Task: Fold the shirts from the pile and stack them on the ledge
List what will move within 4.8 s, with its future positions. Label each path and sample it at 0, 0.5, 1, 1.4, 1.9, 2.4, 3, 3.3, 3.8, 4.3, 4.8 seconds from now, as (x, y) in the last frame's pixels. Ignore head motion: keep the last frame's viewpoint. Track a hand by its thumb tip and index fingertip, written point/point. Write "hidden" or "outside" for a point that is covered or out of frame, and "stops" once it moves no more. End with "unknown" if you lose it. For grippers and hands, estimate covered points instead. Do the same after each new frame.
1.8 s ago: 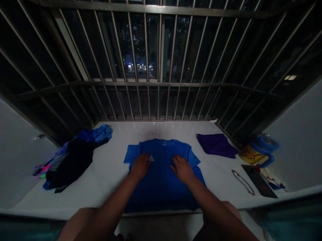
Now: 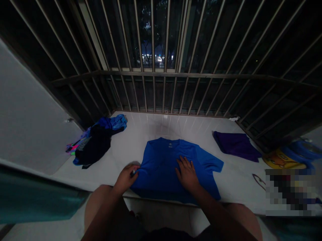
blue T-shirt with white logos: (171, 169) (172, 172) (169, 174) (171, 171) (171, 171) (166, 169) (170, 173) (168, 173) (168, 173) (165, 170) (165, 169)
left hand: (137, 171)/(140, 168) (135, 173)/(141, 172) (134, 174)/(140, 172) (137, 170)/(138, 174) (153, 153)/(153, 146) (151, 147)/(148, 141) (180, 142)/(185, 150) (185, 144)/(186, 152) (190, 147)/(187, 142) (190, 148)/(193, 147) (147, 139)/(145, 136)
right hand: (177, 168)/(177, 160) (162, 161)/(163, 161) (151, 147)/(153, 147) (147, 144)/(148, 143) (191, 165)/(192, 165) (208, 160)/(207, 162) (203, 159)/(204, 159) (188, 182)/(185, 177) (204, 178)/(202, 176) (205, 183)/(199, 174) (191, 149)/(193, 146)

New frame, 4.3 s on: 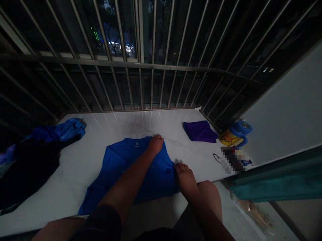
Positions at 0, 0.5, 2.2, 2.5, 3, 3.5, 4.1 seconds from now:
left hand: (163, 143)/(166, 142) (114, 143)/(111, 140) (122, 136)/(115, 137) (111, 143)/(108, 144) (107, 151)/(107, 150) (112, 151)/(110, 149) (114, 137)/(113, 137)
right hand: (178, 174)/(172, 166) (164, 144)/(166, 141) (166, 132)/(166, 134) (171, 138)/(170, 138) (170, 149)/(171, 149) (168, 143)/(169, 142) (164, 134)/(163, 132)

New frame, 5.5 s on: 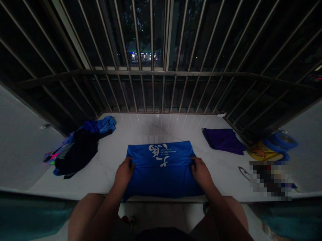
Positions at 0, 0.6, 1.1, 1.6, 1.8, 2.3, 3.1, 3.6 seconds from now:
blue T-shirt with white logos: (161, 170) (162, 171) (161, 171) (163, 174) (163, 172) (164, 175) (162, 162) (163, 161)
left hand: (133, 163)/(132, 159) (134, 179)/(132, 173) (118, 204)/(131, 188) (125, 186)/(127, 187) (131, 186)/(132, 182) (129, 193)/(128, 193) (133, 153)/(129, 156) (136, 151)/(132, 149)
right hand: (194, 165)/(190, 159) (189, 149)/(189, 146) (198, 197)/(193, 180) (205, 186)/(203, 189) (205, 203)/(195, 187) unknown

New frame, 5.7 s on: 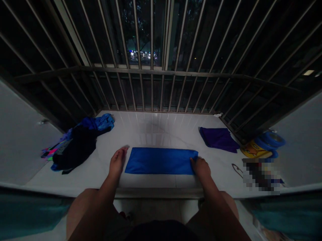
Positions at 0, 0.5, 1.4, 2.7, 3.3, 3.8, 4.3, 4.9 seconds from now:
blue T-shirt with white logos: (161, 161) (164, 161) (158, 167) (189, 168) (210, 147) (220, 136) (220, 139) (220, 139)
dark navy shirt with grey shoulders: (75, 149) (75, 149) (75, 149) (75, 149) (75, 149) (75, 149) (73, 147) (111, 157)
left hand: (122, 149)/(127, 148) (132, 155)/(134, 156) (133, 157)/(135, 156) (143, 175)/(141, 180) (143, 175)/(141, 180) (142, 174)/(141, 180) (100, 152)/(96, 148) (135, 164)/(136, 165)
right hand: (192, 157)/(196, 161) (179, 145)/(180, 141) (157, 193)/(153, 191) (194, 152)/(196, 159) unknown

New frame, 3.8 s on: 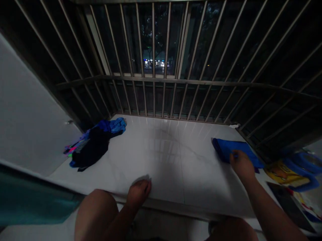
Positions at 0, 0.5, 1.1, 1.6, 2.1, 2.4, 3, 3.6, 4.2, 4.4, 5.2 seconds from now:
dark navy shirt with grey shoulders: (91, 148) (88, 148) (119, 161) (163, 180) (156, 182) (162, 188) (158, 214) (158, 212) (166, 202) (168, 194) (164, 193)
left hand: (148, 182)/(147, 189) (110, 155)/(107, 151) (142, 171)/(142, 172) (162, 216)/(162, 216) (141, 168)/(137, 164) (147, 179)/(150, 177) (141, 216)/(137, 215) (130, 203)/(122, 200) (138, 204)/(146, 200) (142, 188)/(145, 185) (145, 181)/(148, 170)
right hand: (229, 154)/(229, 152) (202, 182)/(202, 179) (202, 181)/(202, 181) (177, 186)/(175, 174) (172, 200)/(173, 204) (180, 177)/(179, 175) (166, 207)/(160, 186) (193, 207)/(183, 200) (192, 176)/(184, 172) (193, 164)/(186, 163) (192, 165)/(188, 171)

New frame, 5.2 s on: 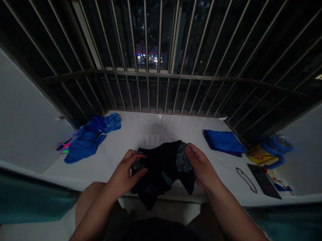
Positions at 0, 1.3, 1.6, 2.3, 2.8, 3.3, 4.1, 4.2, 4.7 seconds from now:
dark navy shirt with grey shoulders: (161, 171) (155, 169) (166, 175) (165, 198) (166, 178) (167, 166) (165, 168) stops
left hand: (144, 166)/(145, 157) (146, 143)/(129, 127) (138, 168)/(137, 148) (119, 201)/(125, 190) (137, 146)/(132, 145) (158, 158)/(156, 149) (147, 147)/(145, 146) (156, 162)/(157, 150) (152, 160)/(151, 156)
right hand: (184, 148)/(181, 154) (170, 176)/(169, 179) (193, 162)/(190, 165) (200, 192)/(205, 195) (198, 145)/(200, 144) (176, 159)/(178, 151) (172, 164)/(174, 155) (172, 164)/(174, 155) (174, 162)/(175, 155)

